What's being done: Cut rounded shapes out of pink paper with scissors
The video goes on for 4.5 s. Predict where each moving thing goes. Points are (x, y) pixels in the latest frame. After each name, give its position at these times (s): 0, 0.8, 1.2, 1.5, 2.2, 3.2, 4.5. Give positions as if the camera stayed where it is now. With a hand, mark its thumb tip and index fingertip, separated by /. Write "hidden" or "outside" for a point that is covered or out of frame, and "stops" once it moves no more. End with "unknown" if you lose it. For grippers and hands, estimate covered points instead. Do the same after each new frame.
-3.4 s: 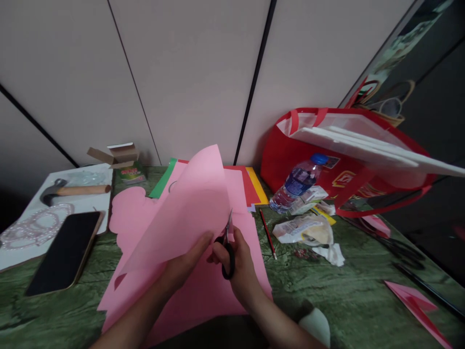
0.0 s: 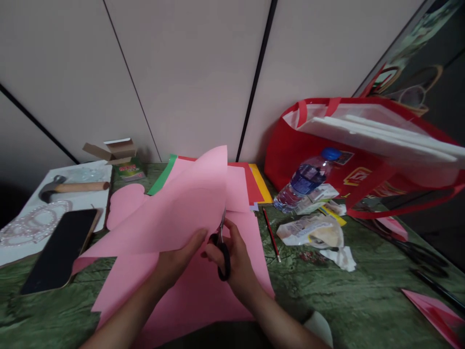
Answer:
left hand: (202, 228)/(197, 221) (202, 228)/(199, 230) (200, 227)/(195, 227) (200, 228)/(197, 231) (200, 227)/(196, 228) (197, 223)/(191, 222) (197, 223)/(192, 224)

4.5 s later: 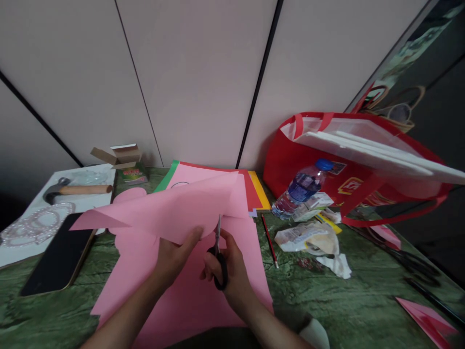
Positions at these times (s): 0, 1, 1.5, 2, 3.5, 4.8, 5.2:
pink paper sheet: (179, 211) (180, 212) (180, 213) (179, 210) (184, 210) (197, 204) (200, 200)
small black-handled scissors: (218, 252) (221, 249) (222, 248) (222, 248) (219, 251) (224, 240) (223, 242)
left hand: (199, 227)/(194, 228) (202, 231)/(201, 232) (202, 230)/(197, 228) (200, 229)/(194, 227) (207, 234)/(208, 237) (213, 251)/(213, 268) (197, 216)/(198, 226)
right hand: (204, 252)/(211, 232) (208, 247)/(218, 228) (209, 247)/(218, 227) (208, 248)/(217, 228) (204, 251)/(216, 229) (211, 240)/(216, 237) (212, 239)/(215, 236)

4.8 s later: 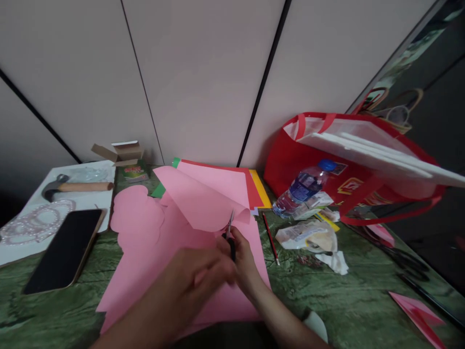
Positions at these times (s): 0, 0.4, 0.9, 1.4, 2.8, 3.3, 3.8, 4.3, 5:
pink paper sheet: (202, 202) (205, 198) (187, 203) (185, 212) (186, 206) stops
small black-handled scissors: (229, 238) (229, 239) (231, 238) (229, 241) (228, 244) stops
left hand: (222, 248)/(221, 264) (202, 213)/(203, 223) (208, 220)/(206, 232) (210, 222)/(208, 219) (207, 224)/(204, 220) (207, 222)/(205, 219) (209, 223)/(208, 228) (213, 228)/(215, 229) (214, 230)/(216, 231)
right hand: (217, 237)/(221, 234) (217, 237)/(220, 234) (218, 237)/(222, 230) (216, 240)/(221, 228) (212, 242)/(220, 238) (212, 241)/(220, 239) (212, 244)/(216, 241) (209, 248)/(217, 239) (208, 252)/(221, 240)

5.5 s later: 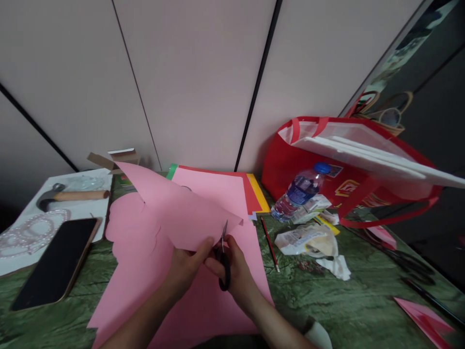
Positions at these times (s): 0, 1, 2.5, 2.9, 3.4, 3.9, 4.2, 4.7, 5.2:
left hand: (211, 236)/(214, 240) (211, 236)/(214, 239) (210, 238)/(214, 251) (210, 237)/(212, 247) (208, 236)/(207, 229) (208, 236)/(209, 231) (209, 236)/(209, 243) (209, 235)/(211, 240) (207, 234)/(206, 237)

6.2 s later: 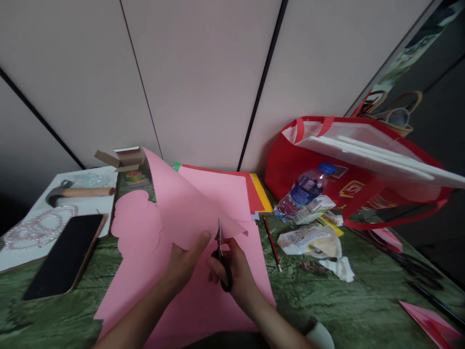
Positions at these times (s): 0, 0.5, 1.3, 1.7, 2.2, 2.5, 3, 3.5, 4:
pink paper sheet: (189, 208) (195, 210) (196, 210) (197, 210) (198, 209) (198, 210) (199, 209) (198, 209) (195, 212)
left hand: (208, 229)/(207, 230) (209, 233)/(205, 220) unknown
right hand: (205, 257)/(215, 245) (204, 260)/(211, 241) (207, 255)/(215, 242) (206, 254)/(216, 245) (203, 254)/(215, 256) (205, 254)/(215, 259) (207, 254)/(214, 270) (207, 253)/(213, 269) (205, 256)/(210, 250)

